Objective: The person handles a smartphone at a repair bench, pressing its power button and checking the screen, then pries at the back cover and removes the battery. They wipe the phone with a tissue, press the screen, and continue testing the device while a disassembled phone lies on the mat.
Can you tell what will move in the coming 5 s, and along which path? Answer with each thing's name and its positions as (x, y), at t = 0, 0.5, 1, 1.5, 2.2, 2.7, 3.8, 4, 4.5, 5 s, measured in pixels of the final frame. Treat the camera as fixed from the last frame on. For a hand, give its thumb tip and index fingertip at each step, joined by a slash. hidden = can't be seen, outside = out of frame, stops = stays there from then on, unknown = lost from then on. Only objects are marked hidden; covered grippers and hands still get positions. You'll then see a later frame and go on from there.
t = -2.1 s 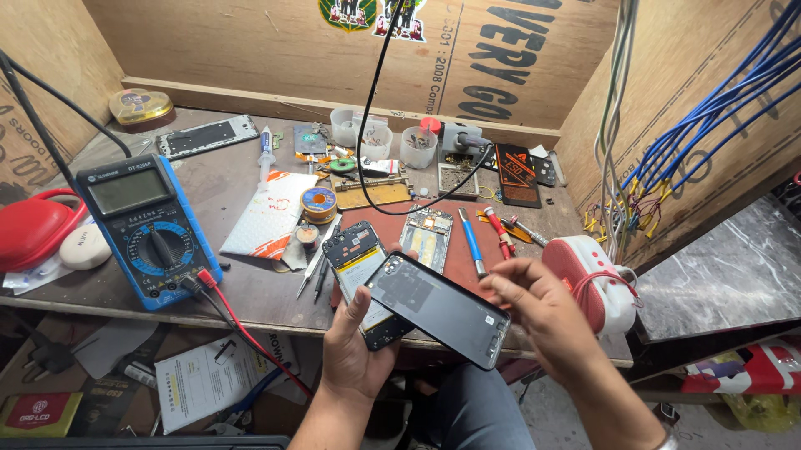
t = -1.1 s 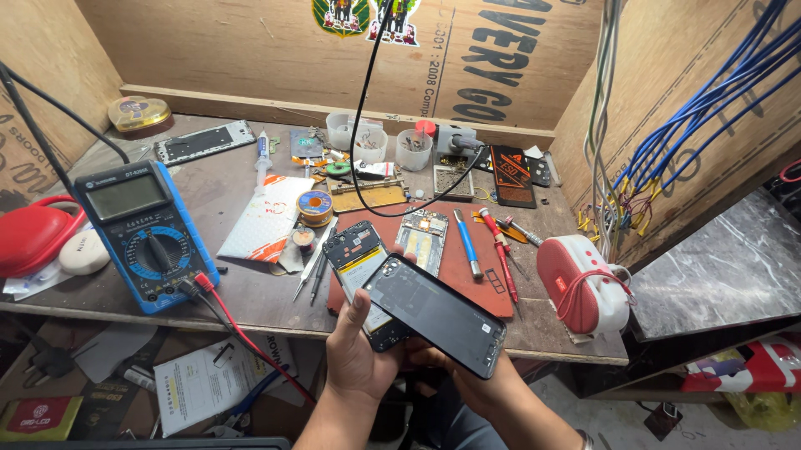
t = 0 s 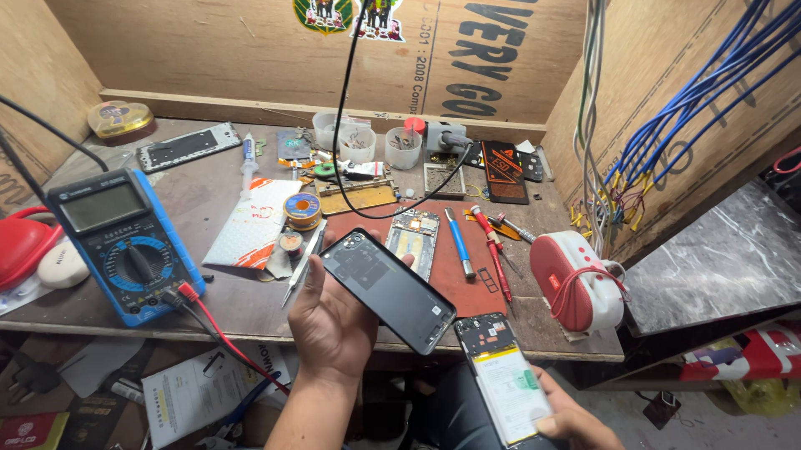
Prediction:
smartphone with exposed battery: (507, 385) (490, 358) (490, 367) (510, 363) (541, 356) (504, 331) (415, 314) (412, 314) (412, 317) (415, 324)
dark blue phone back cover: (387, 290) (380, 295) (379, 301) (380, 301) (401, 311) (410, 320) hidden hidden hidden hidden
left hand: (309, 257)/(329, 237) (307, 250)/(347, 240) (305, 252)/(350, 243) (303, 251)/(343, 236) (326, 261)/(360, 244) (338, 271)/(366, 253) (336, 277)/(365, 254) (335, 277)/(365, 254) (337, 280)/(374, 255) (346, 281)/(375, 262)
right hand: (536, 423)/(499, 358) (538, 335)/(479, 326) (524, 364)/(489, 349) (555, 367)/(508, 356) (572, 359)/(505, 350) (556, 348)/(495, 296) (449, 327)/(452, 284) (444, 329)/(445, 290) (434, 334)/(442, 290) (435, 335)/(445, 280)

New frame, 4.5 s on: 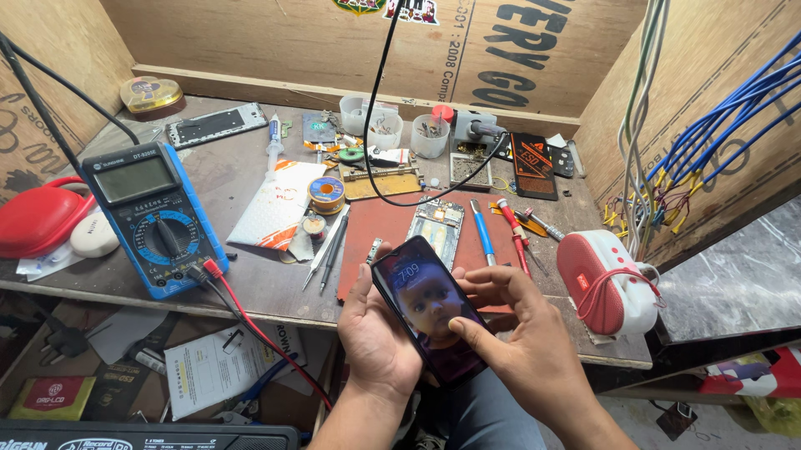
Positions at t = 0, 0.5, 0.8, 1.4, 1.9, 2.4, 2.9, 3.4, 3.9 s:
smartphone with exposed battery: (432, 309) (435, 316) (436, 315) (450, 309) (451, 315) (440, 306) (427, 307) (416, 305) (426, 311)
left hand: (358, 266)/(396, 243) (367, 267)/(397, 251) (425, 275)/(406, 250) (438, 265)/(430, 238) (450, 275)/(446, 241) (423, 264)/(421, 236) (412, 268)/(402, 242) (393, 264)/(386, 240) (403, 272)/(394, 246)
right hand: (454, 327)/(465, 283) (455, 329)/(468, 273) (459, 333)/(457, 276) (472, 262)/(460, 242) (470, 258)/(457, 250) (481, 268)/(454, 259) (459, 311)/(454, 291) (454, 322)/(457, 318) (442, 287)/(439, 274)

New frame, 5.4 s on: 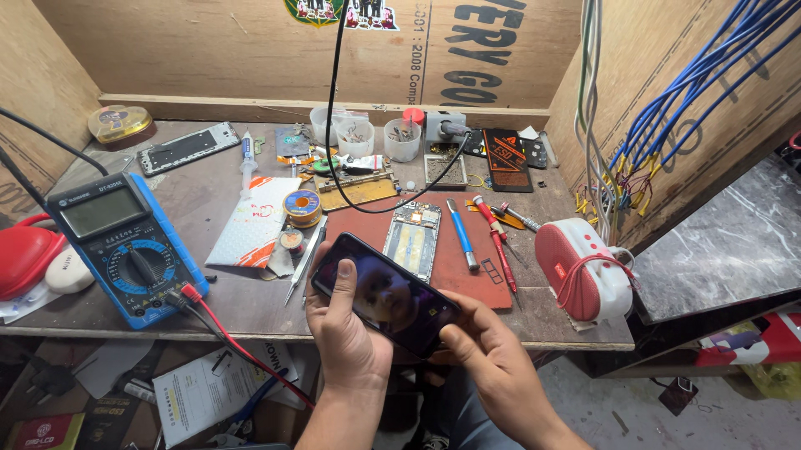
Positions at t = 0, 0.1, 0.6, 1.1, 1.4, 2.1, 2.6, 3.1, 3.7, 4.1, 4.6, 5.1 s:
smartphone with exposed battery: (386, 295) (393, 288) (457, 302) (449, 289) (450, 289) (443, 297) (441, 295) (433, 287) (429, 284) (426, 281) (427, 290) (429, 296)
dark blue phone back cover: hidden hidden (454, 282) (449, 271) (451, 271) hidden hidden hidden (429, 272) (426, 274) (427, 287) (429, 294)
left hand: (347, 265)/(327, 248) (353, 267)/(327, 252) (463, 317)/(464, 294) (444, 301)/(444, 275) (447, 303)/(448, 278) (413, 277)/(410, 253) (420, 289)/(410, 255) (404, 291)/(389, 267) (397, 289)/(386, 269) (398, 293)/(388, 272) (409, 302)/(401, 287) (413, 307)/(401, 289)
right hand: (451, 335)/(436, 299) (457, 317)/(452, 285) (482, 286)/(475, 260) (492, 281)/(468, 252) (496, 280)/(476, 256) (464, 296)/(449, 260) (458, 292)/(448, 256) (467, 286)/(458, 262) (482, 283)/(473, 261) (474, 278)/(466, 261) (448, 303)/(452, 273) (454, 303)/(455, 281)

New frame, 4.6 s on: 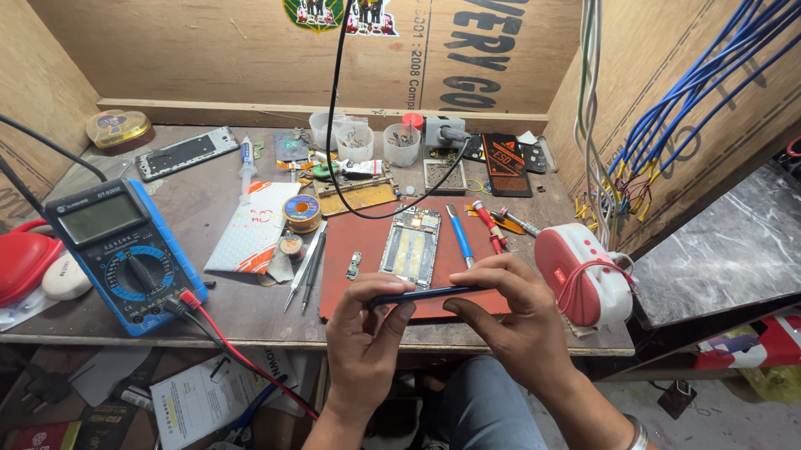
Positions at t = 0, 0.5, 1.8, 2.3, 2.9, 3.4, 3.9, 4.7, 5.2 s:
smartphone with exposed battery: (428, 295) (430, 302) (432, 305) (442, 323) (457, 350) (460, 356) (451, 345) (437, 333) (445, 330)
dark blue phone back cover: (428, 292) (430, 299) (432, 302) (442, 319) (460, 335) (462, 340) (453, 336) (434, 305) (449, 299)
left hand: (410, 308)/(402, 292) (414, 313)/(402, 295) (424, 316)/(399, 296) (451, 332)/(409, 308) (472, 358)/(422, 335) (479, 365)/(424, 350) (469, 351)/(416, 323) (438, 319)/(400, 273) (445, 314)/(404, 264)
right hand: (448, 309)/(453, 278) (455, 309)/(456, 286) (457, 324)/(461, 289) (481, 340)/(488, 299) (491, 360)/(513, 313) (491, 360)/(516, 319) (494, 356)/(511, 310) (501, 340)/(457, 313) (496, 332)/(507, 314)

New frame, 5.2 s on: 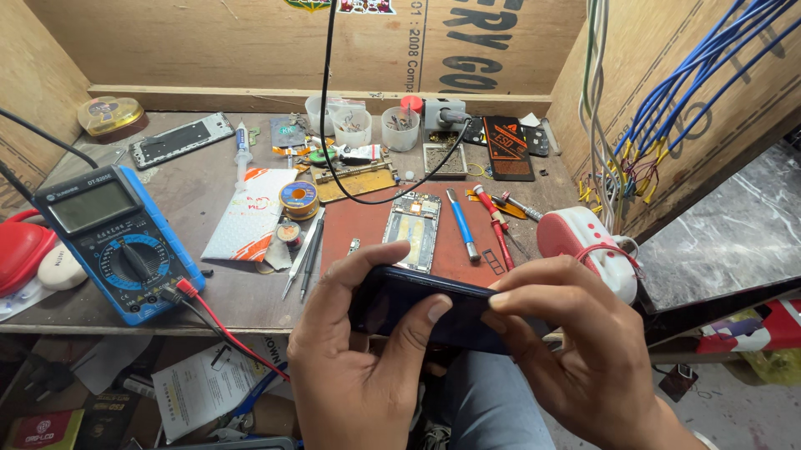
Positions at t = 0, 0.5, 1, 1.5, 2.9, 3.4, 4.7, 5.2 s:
smartphone with exposed battery: (444, 316) (449, 314) (476, 328) (475, 327) (471, 328) (478, 321) (461, 327) (450, 334)
dark blue phone back cover: (448, 285) (452, 289) (476, 318) (475, 317) (469, 313) (475, 308) (464, 316) (456, 322)
left hand: (444, 300)/(402, 249) (444, 303)/(406, 251) (454, 329)/(407, 280) (429, 318)/(389, 269) (442, 339)/(409, 315) (457, 329)/(438, 313) (458, 334)/(447, 297) (460, 348)/(426, 303)
right hand: (497, 318)/(507, 300) (505, 325)/(511, 310) (523, 345)/(568, 314) (510, 348)/(560, 327) (490, 334)/(523, 306) (486, 322)/(512, 297) (478, 313)/(480, 286) (484, 320)/(484, 290)

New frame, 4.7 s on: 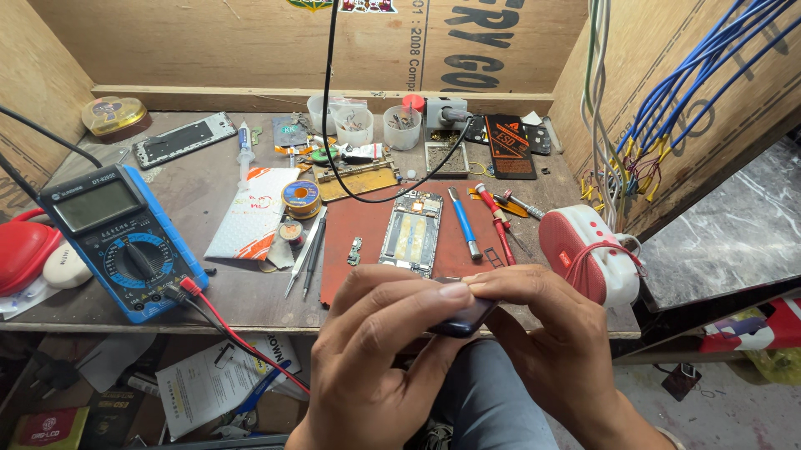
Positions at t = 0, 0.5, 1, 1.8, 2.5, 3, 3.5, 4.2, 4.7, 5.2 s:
smartphone with exposed battery: (463, 325) (453, 332) (461, 338) (473, 337) (490, 347) (496, 353) (488, 337) (480, 334) (472, 330) (478, 327)
dark blue phone back cover: (466, 314) (458, 319) (471, 328) (481, 329) (500, 339) (506, 343) (495, 330) (485, 323) (476, 320) (478, 315)
left hand: (460, 331)/(449, 294) (462, 345)/(428, 300) (478, 342)/(451, 306) (487, 336)/(474, 289) (505, 341)/(479, 328) (513, 347)/(482, 337) (502, 337)/(466, 323) (498, 337)/(457, 325) (487, 331)/(451, 320) (486, 323)/(452, 327)
right hand: (480, 311)/(481, 284) (486, 318)/(486, 288) (477, 320)/(478, 290) (461, 321)/(465, 278) (467, 322)/(474, 286) (473, 327)/(476, 286) (469, 334)/(472, 290) (519, 333)/(523, 289) (520, 330)/(511, 283) (517, 317)/(505, 285)

